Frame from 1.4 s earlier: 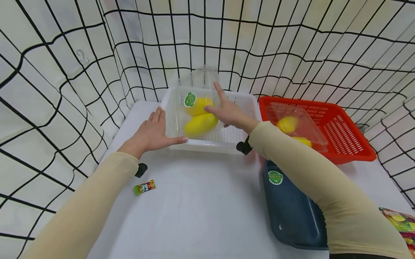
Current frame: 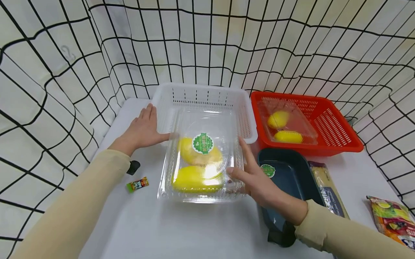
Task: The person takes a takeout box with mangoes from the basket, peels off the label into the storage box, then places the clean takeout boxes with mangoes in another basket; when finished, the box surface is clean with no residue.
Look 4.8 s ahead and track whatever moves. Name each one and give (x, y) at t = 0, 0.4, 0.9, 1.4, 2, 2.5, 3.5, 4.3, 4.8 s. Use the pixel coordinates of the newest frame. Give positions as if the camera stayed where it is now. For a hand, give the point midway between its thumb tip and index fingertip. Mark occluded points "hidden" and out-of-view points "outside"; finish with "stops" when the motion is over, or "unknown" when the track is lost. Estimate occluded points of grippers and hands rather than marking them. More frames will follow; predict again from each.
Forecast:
clear plastic takeout box with two mangoes: (202, 156) (198, 192) (198, 193) (198, 195) (198, 195) (202, 195) (202, 194) (200, 200) (198, 196)
round green and white sticker label: (203, 144) (195, 179) (194, 182) (197, 183) (198, 183) (198, 184) (199, 184) (196, 187) (195, 185)
right hand: (226, 152) (219, 180) (214, 185) (216, 189) (216, 190) (217, 191) (217, 190) (213, 183) (214, 184)

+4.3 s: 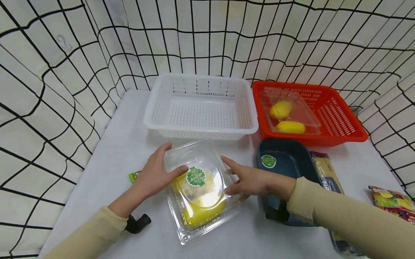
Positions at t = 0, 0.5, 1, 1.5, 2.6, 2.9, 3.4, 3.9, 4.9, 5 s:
clear plastic takeout box with two mangoes: (200, 189) (198, 185) (201, 186) (201, 185) (207, 180) (207, 179) hidden hidden (207, 182) (207, 182)
left hand: (171, 155) (164, 161) (166, 168) (174, 170) (179, 172) (180, 171) unknown
right hand: (213, 173) (214, 173) (207, 190) (208, 185) (217, 172) (217, 173) (212, 167) (196, 172) (188, 177) (187, 177)

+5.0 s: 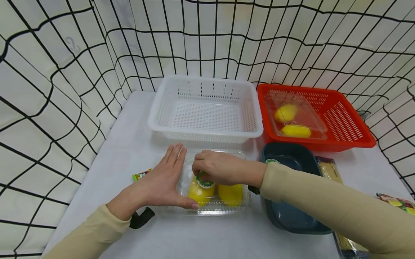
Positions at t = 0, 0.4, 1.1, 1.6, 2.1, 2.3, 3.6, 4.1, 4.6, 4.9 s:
round green and white sticker label: (206, 181) (205, 181) (210, 183) (217, 178) (245, 172) (259, 171) (277, 183) stops
right hand: (191, 179) (189, 179) (200, 180) (215, 179) (246, 168) (259, 165) (277, 181) stops

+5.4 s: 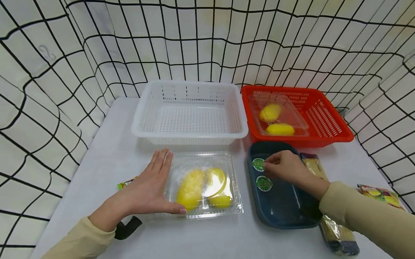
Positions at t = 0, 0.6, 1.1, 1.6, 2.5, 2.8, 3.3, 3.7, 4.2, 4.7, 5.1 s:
clear plastic takeout box with two mangoes: (199, 184) (199, 185) (198, 185) (199, 185) (198, 186) (198, 187) (200, 193) (202, 193) (202, 192) stops
left hand: (171, 179) (170, 180) (170, 179) (171, 179) (167, 178) (169, 174) (173, 169) (175, 176) (179, 181) (177, 175) (175, 179)
right hand: (254, 165) (211, 168) (202, 179) (201, 180) (203, 184) (206, 181) (204, 180) (205, 181) (208, 178) (208, 177) (211, 171)

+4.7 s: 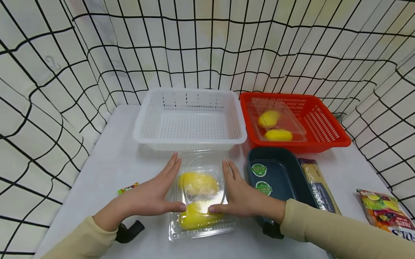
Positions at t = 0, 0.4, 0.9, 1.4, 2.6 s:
left hand: (176, 181) (175, 185) (173, 184) (172, 184) (151, 131)
right hand: (208, 182) (210, 177) (212, 176) (212, 175) (218, 178)

